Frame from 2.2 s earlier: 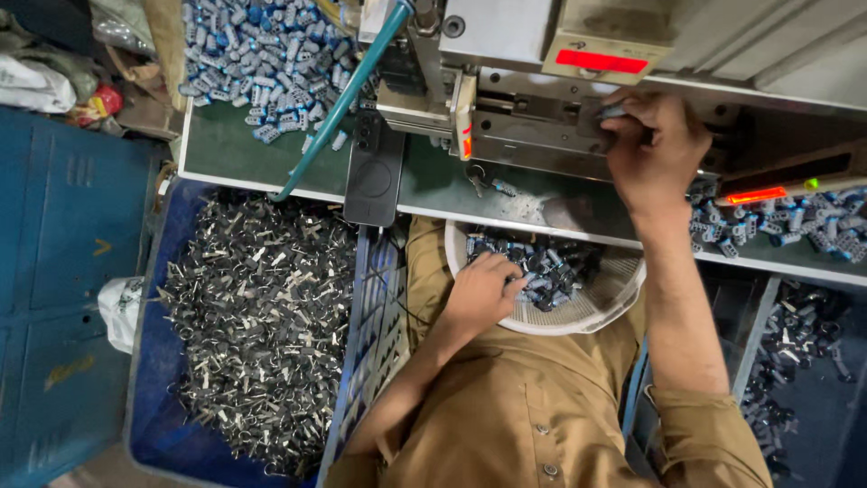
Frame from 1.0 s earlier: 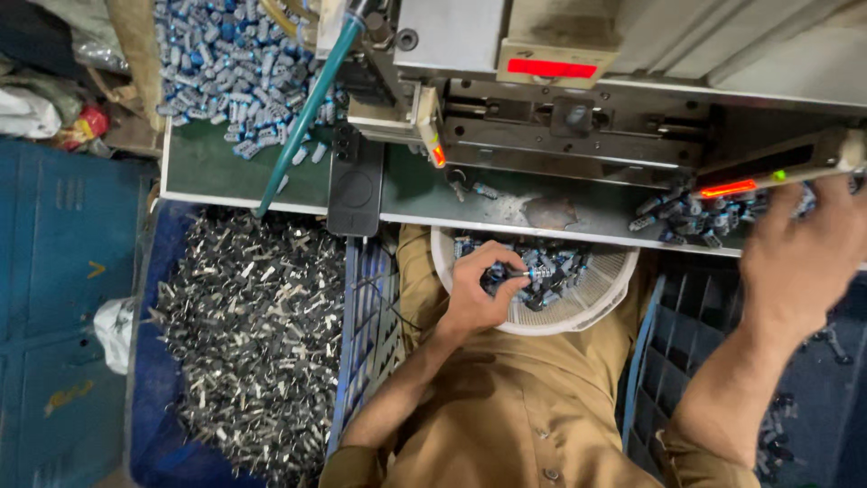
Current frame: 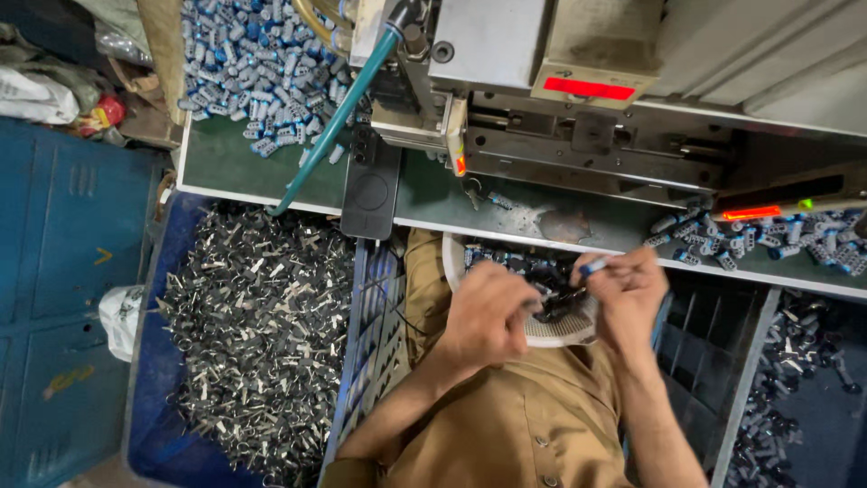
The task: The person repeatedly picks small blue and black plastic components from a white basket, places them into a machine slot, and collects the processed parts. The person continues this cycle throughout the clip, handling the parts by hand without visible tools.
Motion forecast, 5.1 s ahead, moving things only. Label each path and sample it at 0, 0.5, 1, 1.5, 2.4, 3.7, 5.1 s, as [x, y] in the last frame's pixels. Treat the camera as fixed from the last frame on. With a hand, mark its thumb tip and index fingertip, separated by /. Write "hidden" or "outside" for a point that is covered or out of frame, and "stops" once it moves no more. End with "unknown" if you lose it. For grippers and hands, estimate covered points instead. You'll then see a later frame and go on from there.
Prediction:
blue-grey lock cylinder: [593, 267] [595, 119] [584, 132] [584, 132] hidden hidden hidden
blue-grey lock cylinder: hidden hidden hidden hidden [582, 260] [597, 126] hidden
left hand: [520, 302]/[532, 295] [514, 286]/[518, 307] [496, 265]/[499, 289] [503, 272]/[505, 287] [478, 292]/[480, 291] [498, 262]/[495, 254] [517, 290]/[523, 283]
right hand: [588, 269]/[613, 262] [615, 131]/[594, 127] [819, 209]/[819, 207] [807, 281]/[848, 252] [570, 265]/[599, 253] [836, 225]/[842, 216] [599, 233]/[624, 228]

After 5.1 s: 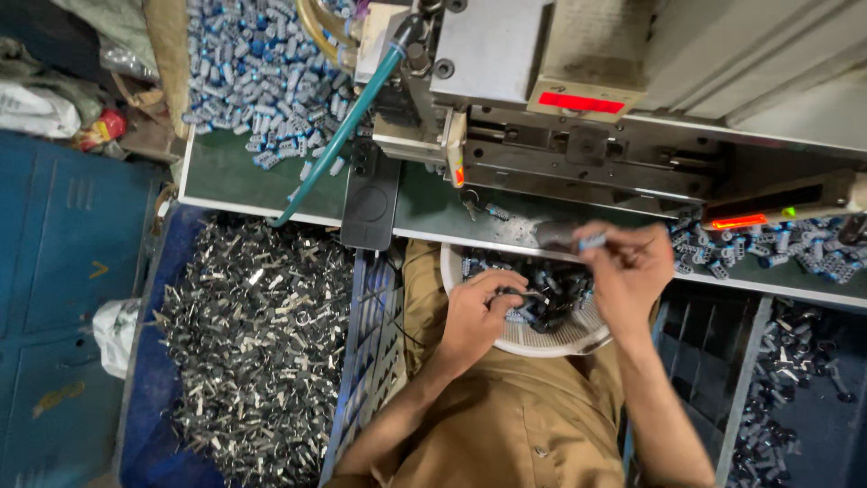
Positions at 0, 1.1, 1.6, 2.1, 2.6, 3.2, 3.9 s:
blue-grey lock cylinder: [592, 243] [588, 142] hidden hidden hidden hidden hidden
blue-grey lock cylinder: hidden hidden [523, 284] [536, 295] [588, 140] stops
left hand: [514, 294]/[521, 288] [490, 274]/[496, 290] [504, 284]/[505, 288] [511, 303]/[511, 294] [388, 276]/[455, 295] [479, 292]/[483, 288] [498, 256]/[504, 243]
right hand: [595, 238]/[618, 233] [799, 238]/[824, 223] [544, 289]/[543, 271] [535, 294]/[549, 276] [607, 161]/[614, 155] [676, 236]/[694, 221] [762, 258]/[774, 246]

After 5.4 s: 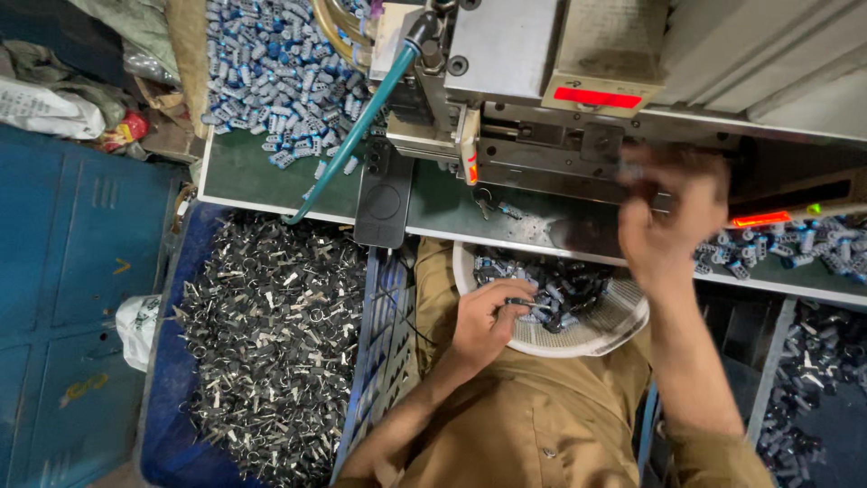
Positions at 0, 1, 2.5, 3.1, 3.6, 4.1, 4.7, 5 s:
blue-grey lock cylinder: [631, 172] [617, 126] hidden hidden hidden hidden hidden hidden
blue-grey lock cylinder: hidden hidden [551, 295] [614, 135] [603, 139] [603, 139] hidden hidden
black-headed key: hidden hidden [527, 293] [483, 295] [451, 296] hidden hidden hidden
left hand: [517, 303]/[526, 297] [510, 304]/[508, 319] [531, 300]/[528, 290] [454, 299]/[492, 318] [473, 295]/[480, 296] [509, 266]/[503, 264] [546, 293]/[544, 289] [545, 297]/[544, 293]
right hand: [641, 182]/[654, 177] [818, 233]/[834, 209] [551, 292]/[570, 284] [632, 147]/[625, 133] [823, 238]/[842, 219] [850, 224]/[863, 212] [580, 311]/[589, 288] [559, 299]/[575, 284]

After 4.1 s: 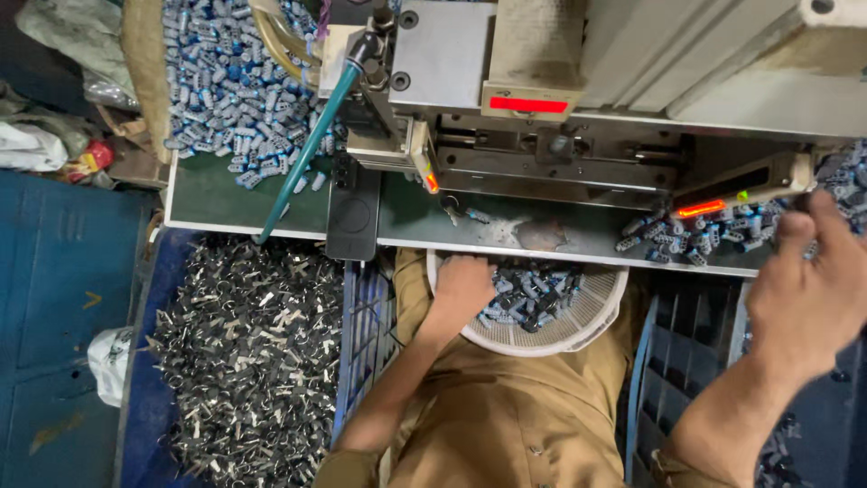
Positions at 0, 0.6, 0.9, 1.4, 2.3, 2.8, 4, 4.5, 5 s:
blue-grey lock cylinder: hidden [552, 293] [540, 292] [592, 163] [558, 134] [558, 134] hidden hidden hidden
blue-grey lock cylinder: hidden hidden hidden hidden hidden hidden [539, 276] [544, 290] [576, 246]
black-headed key: hidden hidden [514, 294] [500, 289] [494, 299] hidden hidden hidden hidden
left hand: [491, 273]/[485, 271] [524, 296]/[522, 293] [522, 300]/[520, 296] [502, 295]/[506, 290] [500, 305]/[498, 297] [423, 341]/[432, 335] [532, 268]/[536, 255] [530, 293]/[527, 284] [506, 286]/[507, 280]
right hand: [786, 214]/[800, 202] [556, 312]/[563, 289] [536, 301]/[550, 286] [603, 174]/[608, 167] [514, 303]/[513, 288] unknown

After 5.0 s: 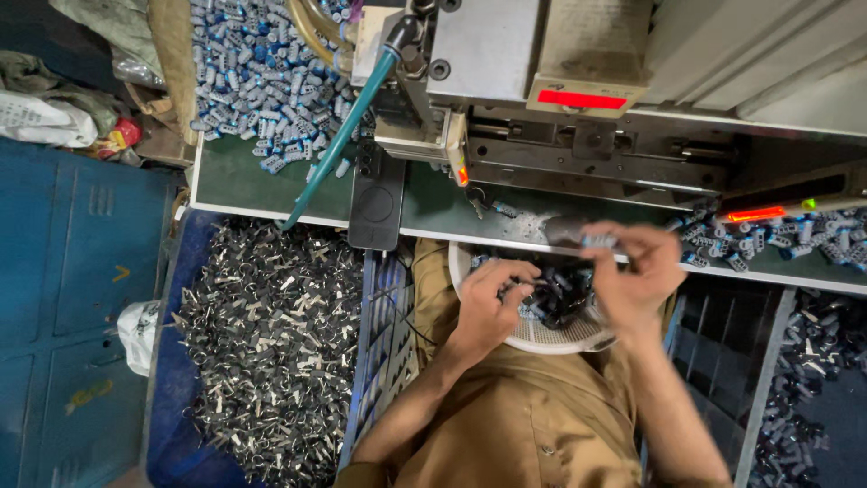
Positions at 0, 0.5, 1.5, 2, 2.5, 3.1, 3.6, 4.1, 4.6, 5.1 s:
blue-grey lock cylinder: [599, 241] [595, 123] [591, 135] [591, 135] hidden hidden hidden hidden hidden hidden
blue-grey lock cylinder: hidden hidden hidden hidden [551, 291] [597, 255] [596, 129] [595, 134] [595, 134] hidden
black-headed key: hidden hidden [503, 285] [512, 275] [529, 285] hidden hidden hidden hidden hidden
left hand: [527, 285]/[528, 279] [522, 290]/[526, 304] [516, 290]/[519, 281] [526, 279]/[529, 270] [537, 288]/[533, 281] [391, 300]/[425, 319] [519, 314]/[518, 312] [508, 292]/[497, 287] [524, 283]/[516, 274] [548, 296]/[551, 276]
right hand: [606, 242]/[630, 234] [610, 130]/[602, 133] [809, 238]/[855, 245] [798, 229]/outside [556, 292]/[571, 277] [593, 251]/[619, 249] [616, 153]/[598, 146] [843, 229]/[831, 231] [822, 253]/[814, 265] [576, 304]/[576, 275]

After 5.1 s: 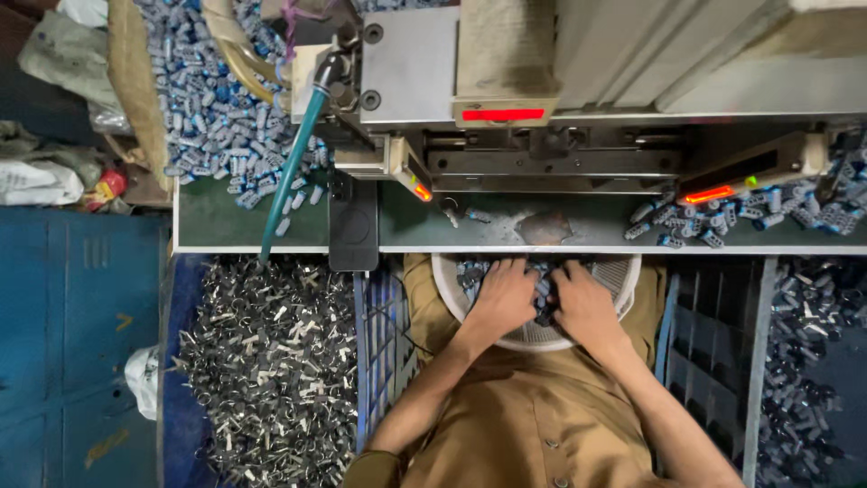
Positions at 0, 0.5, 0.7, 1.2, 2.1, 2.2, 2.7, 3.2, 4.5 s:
blue-grey lock cylinder: hidden [550, 281] [543, 283] [567, 237] [542, 136] [542, 136] [542, 136] hidden hidden
blue-grey lock cylinder: hidden hidden hidden hidden hidden hidden hidden [512, 296] [554, 141]
black-headed key: hidden [526, 281] [518, 283] [497, 288] [470, 296] [469, 297] [475, 293] hidden hidden
left hand: [534, 295]/[535, 275] [536, 290]/[536, 278] [532, 287]/[529, 291] [502, 290]/[503, 283] [493, 290]/[497, 303] [492, 287]/[497, 300] [498, 286]/[503, 301] [500, 302]/[489, 281] [510, 322]/[506, 309]
right hand: [562, 300]/[558, 271] [557, 280]/[565, 275] [549, 285]/[565, 282] [566, 241]/[587, 226] [791, 190]/[833, 153] [780, 187]/[831, 153] [815, 213]/[809, 195] [515, 299]/[516, 287] [576, 133]/[573, 124]

